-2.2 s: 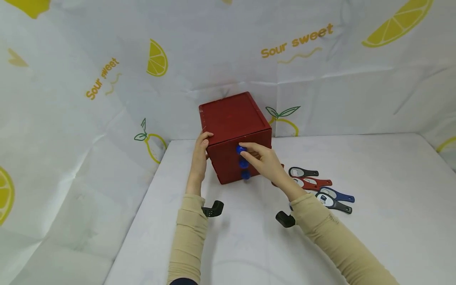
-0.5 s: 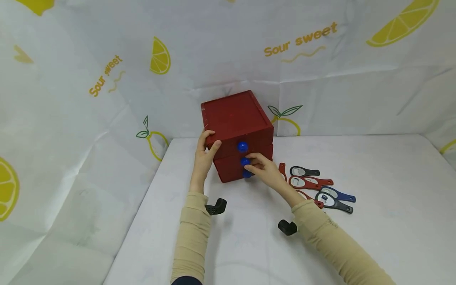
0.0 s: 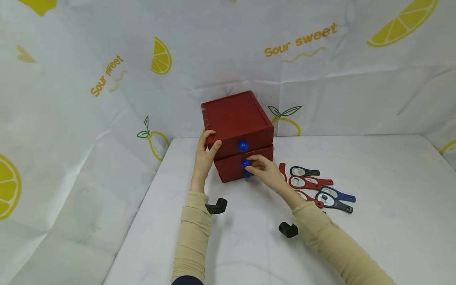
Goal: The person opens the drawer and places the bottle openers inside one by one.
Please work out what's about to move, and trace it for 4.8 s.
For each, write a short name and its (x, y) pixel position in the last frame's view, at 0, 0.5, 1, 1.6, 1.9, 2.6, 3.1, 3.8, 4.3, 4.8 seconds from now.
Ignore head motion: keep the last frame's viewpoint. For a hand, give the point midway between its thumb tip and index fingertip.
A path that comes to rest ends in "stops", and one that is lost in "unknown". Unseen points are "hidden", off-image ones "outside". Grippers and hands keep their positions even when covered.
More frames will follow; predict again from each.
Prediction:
red middle drawer with blue knob: (242, 163) (246, 167) (247, 171) (250, 176) (251, 179) (252, 181) stops
right hand: (252, 164) (255, 175) (258, 184) (263, 194) (264, 199) (266, 203) (267, 205) (289, 208) (319, 208) (319, 211)

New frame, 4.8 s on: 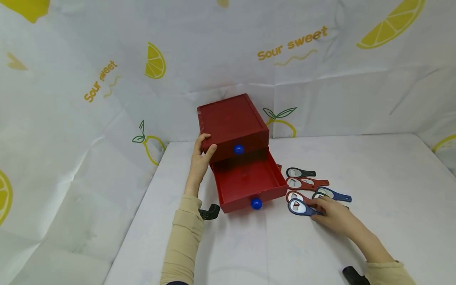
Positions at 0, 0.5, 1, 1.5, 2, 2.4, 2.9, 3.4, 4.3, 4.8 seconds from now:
blue bottle opener: (304, 209) (307, 204) (315, 186) (288, 171) (249, 169) (240, 179) (244, 183) stops
right hand: (315, 211) (319, 209) (331, 193) (305, 177) (263, 173) (251, 178) (253, 182) (252, 178) (295, 175) (309, 194)

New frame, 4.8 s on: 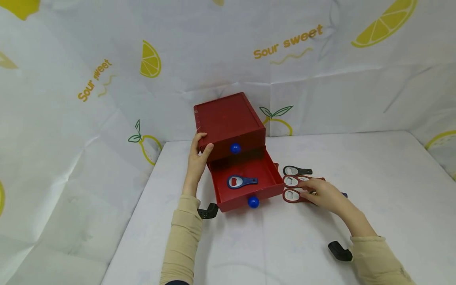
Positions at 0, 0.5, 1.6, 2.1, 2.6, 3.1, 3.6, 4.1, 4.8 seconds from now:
red bottle opener: (298, 197) (299, 197) (306, 171) (285, 161) (248, 166) (244, 178) (246, 180) stops
right hand: (306, 191) (307, 199) (318, 176) (297, 166) (260, 169) (252, 177) (253, 179) (252, 178) (258, 170)

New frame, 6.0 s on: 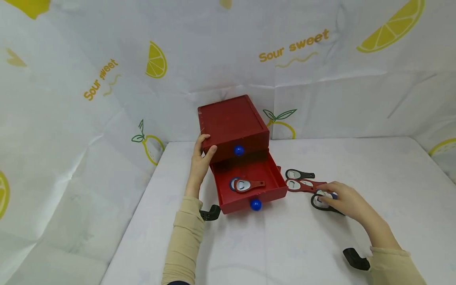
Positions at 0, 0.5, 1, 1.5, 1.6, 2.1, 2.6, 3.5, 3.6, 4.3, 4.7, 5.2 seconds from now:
black bottle opener: (327, 205) (329, 207) (328, 206) (319, 189) (315, 185) (281, 169) (258, 173) (255, 185) stops
right hand: (324, 195) (334, 208) (335, 208) (327, 191) (324, 188) (289, 172) (264, 175) (262, 179) (262, 178) (268, 189) (269, 207) (265, 211)

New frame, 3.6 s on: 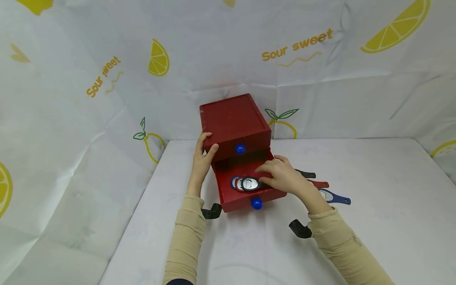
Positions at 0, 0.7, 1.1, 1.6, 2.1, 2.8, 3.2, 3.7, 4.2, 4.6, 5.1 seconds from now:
red middle drawer with blue knob: (251, 193) (251, 193) (251, 193) (251, 193) (251, 191) (244, 173) (239, 168) stops
right hand: (264, 177) (269, 188) (270, 206) (267, 210) (264, 206) (252, 182) (249, 170) (246, 168) (246, 179) (247, 178) (249, 187)

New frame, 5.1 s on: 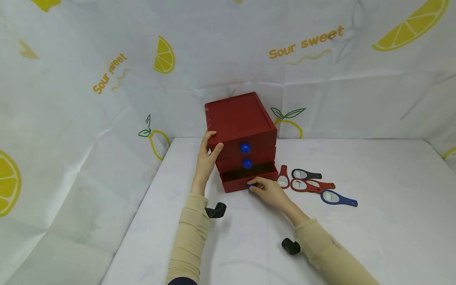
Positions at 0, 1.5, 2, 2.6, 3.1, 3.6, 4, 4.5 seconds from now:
red bottom drawer with blue knob: (247, 180) (255, 192) stops
right hand: (254, 187) (265, 215) (263, 208) (294, 199) (339, 196) (352, 203) (354, 206) (358, 201)

